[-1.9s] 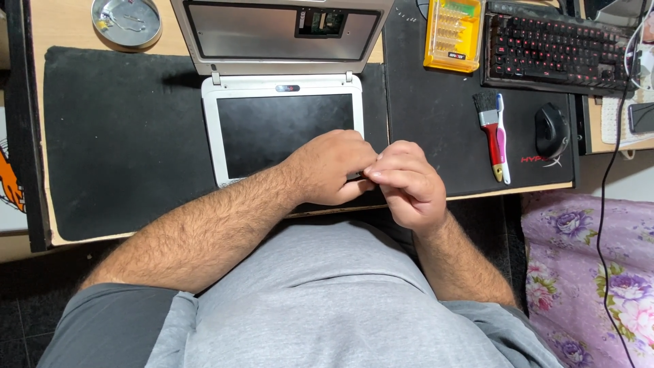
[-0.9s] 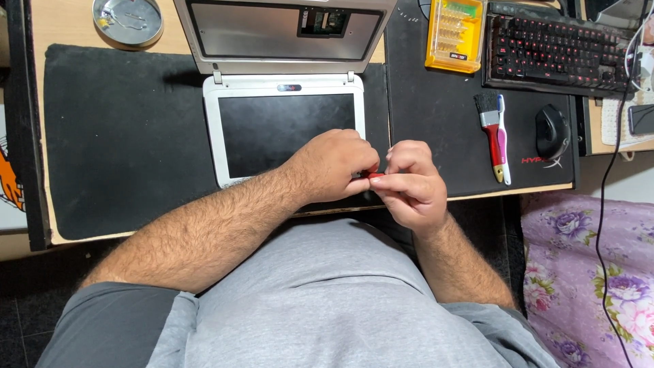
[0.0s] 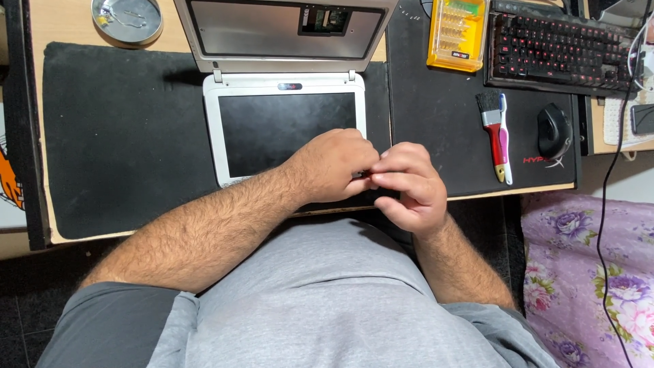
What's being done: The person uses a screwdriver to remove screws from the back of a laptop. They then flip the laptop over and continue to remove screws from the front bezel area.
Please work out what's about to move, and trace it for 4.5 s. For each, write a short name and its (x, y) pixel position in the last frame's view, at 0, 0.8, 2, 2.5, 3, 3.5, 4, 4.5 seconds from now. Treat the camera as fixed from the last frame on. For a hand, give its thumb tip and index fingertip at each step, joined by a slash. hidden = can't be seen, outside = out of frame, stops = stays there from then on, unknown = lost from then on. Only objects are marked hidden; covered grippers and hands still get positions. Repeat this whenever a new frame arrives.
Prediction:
small orange and red screwdriver: (370, 175) (369, 174) hidden hidden (494, 83) (488, 85) (509, 92) (264, 180)
left hand: (375, 182)/(367, 173) (353, 172)/(355, 156) (376, 185)/(360, 184) (372, 170)/(363, 165) (367, 169)/(357, 170) (367, 171)/(357, 171) (364, 166)/(355, 166) (207, 178)/(207, 169)
right hand: (375, 196)/(373, 180) (376, 184)/(369, 169) (368, 178)/(364, 176) (432, 128)/(423, 133) (478, 79)/(482, 81) (474, 77)/(477, 79) (495, 94)/(494, 81) (257, 191)/(240, 167)

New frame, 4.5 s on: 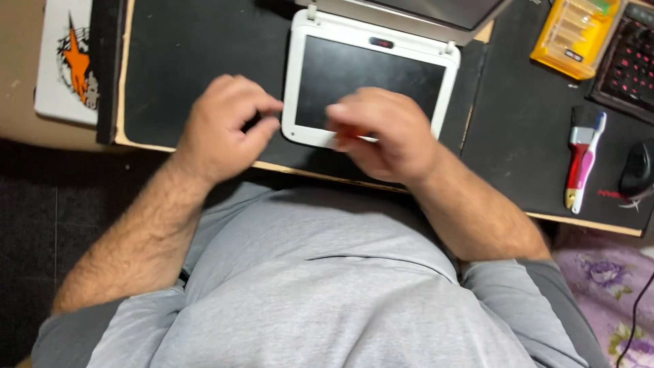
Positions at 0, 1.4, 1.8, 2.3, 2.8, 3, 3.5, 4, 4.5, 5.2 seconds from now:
small orange and red screwdriver: (349, 131) hidden (292, 144) hidden hidden hidden hidden hidden hidden hidden
left hand: (279, 117)/(282, 108) (296, 128)/(277, 138) (313, 143)/(283, 135) (300, 139)/(280, 138) (290, 142)/(285, 146) (289, 144)/(282, 143) (294, 141)/(283, 143) stops
right hand: (337, 140)/(331, 109) (291, 148)/(262, 125) (289, 156)/(267, 134) (295, 153)/(270, 145) (293, 157)/(270, 150) (294, 155)/(269, 148) (291, 153)/(269, 149) stops

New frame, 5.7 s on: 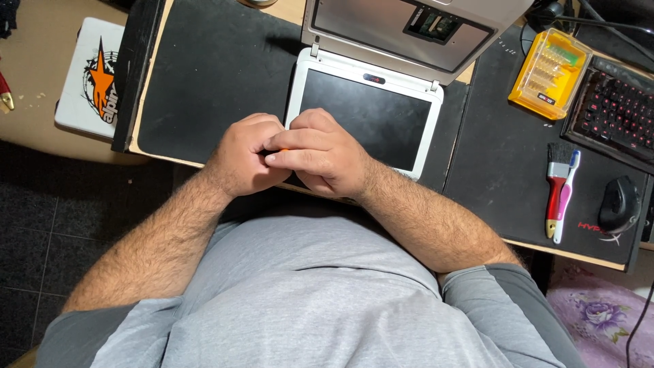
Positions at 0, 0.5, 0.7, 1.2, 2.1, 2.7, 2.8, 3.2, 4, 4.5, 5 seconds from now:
right hand: (292, 166)/(264, 162) (290, 164)/(263, 159) (288, 165)/(262, 157) (284, 162)/(263, 154) (291, 154)/(271, 149) (289, 156)/(269, 149) (290, 156)/(270, 149) (292, 152)/(270, 153) (293, 149)/(274, 153) (289, 161)/(274, 148) (286, 161)/(271, 147)

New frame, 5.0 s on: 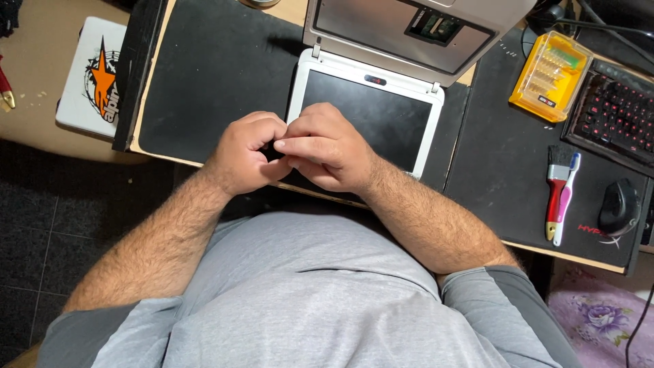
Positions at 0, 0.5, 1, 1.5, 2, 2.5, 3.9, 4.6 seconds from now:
small orange and red screwdriver: hidden hidden (304, 140) (300, 146) (296, 151) (297, 153) (299, 152) hidden
left hand: (297, 151)/(286, 152) (301, 157)/(285, 152) (284, 161)/(286, 146) (285, 155)/(286, 149) (285, 153)/(280, 153) (286, 153)/(277, 154) (288, 156)/(284, 153) (339, 133)/(336, 139)
right hand: (286, 161)/(272, 147) (288, 162)/(273, 148) (301, 145)/(289, 123) (294, 148)/(278, 131) (292, 153)/(273, 140) (299, 150)/(277, 140) (310, 145)/(286, 146) (366, 126)/(360, 122)

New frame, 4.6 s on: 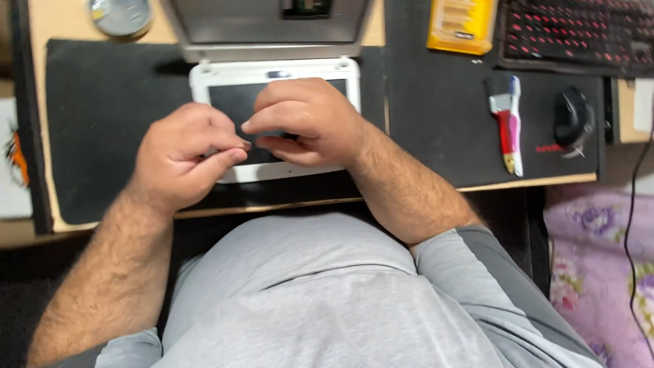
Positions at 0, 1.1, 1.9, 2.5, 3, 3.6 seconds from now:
small orange and red screwdriver: hidden (503, 54) hidden hidden (432, 124) (432, 124)
left hand: (245, 147)/(245, 154) (297, 121)/(293, 123) (298, 131)/(291, 126) (267, 184)/(263, 166) (271, 179)/(255, 170) (274, 178)/(262, 161)
right hand: (256, 135)/(248, 134) (492, 55)/(492, 52) (483, 92)/(472, 82) (378, 145)/(380, 136) (324, 174)/(327, 155) (322, 173)/(328, 157)

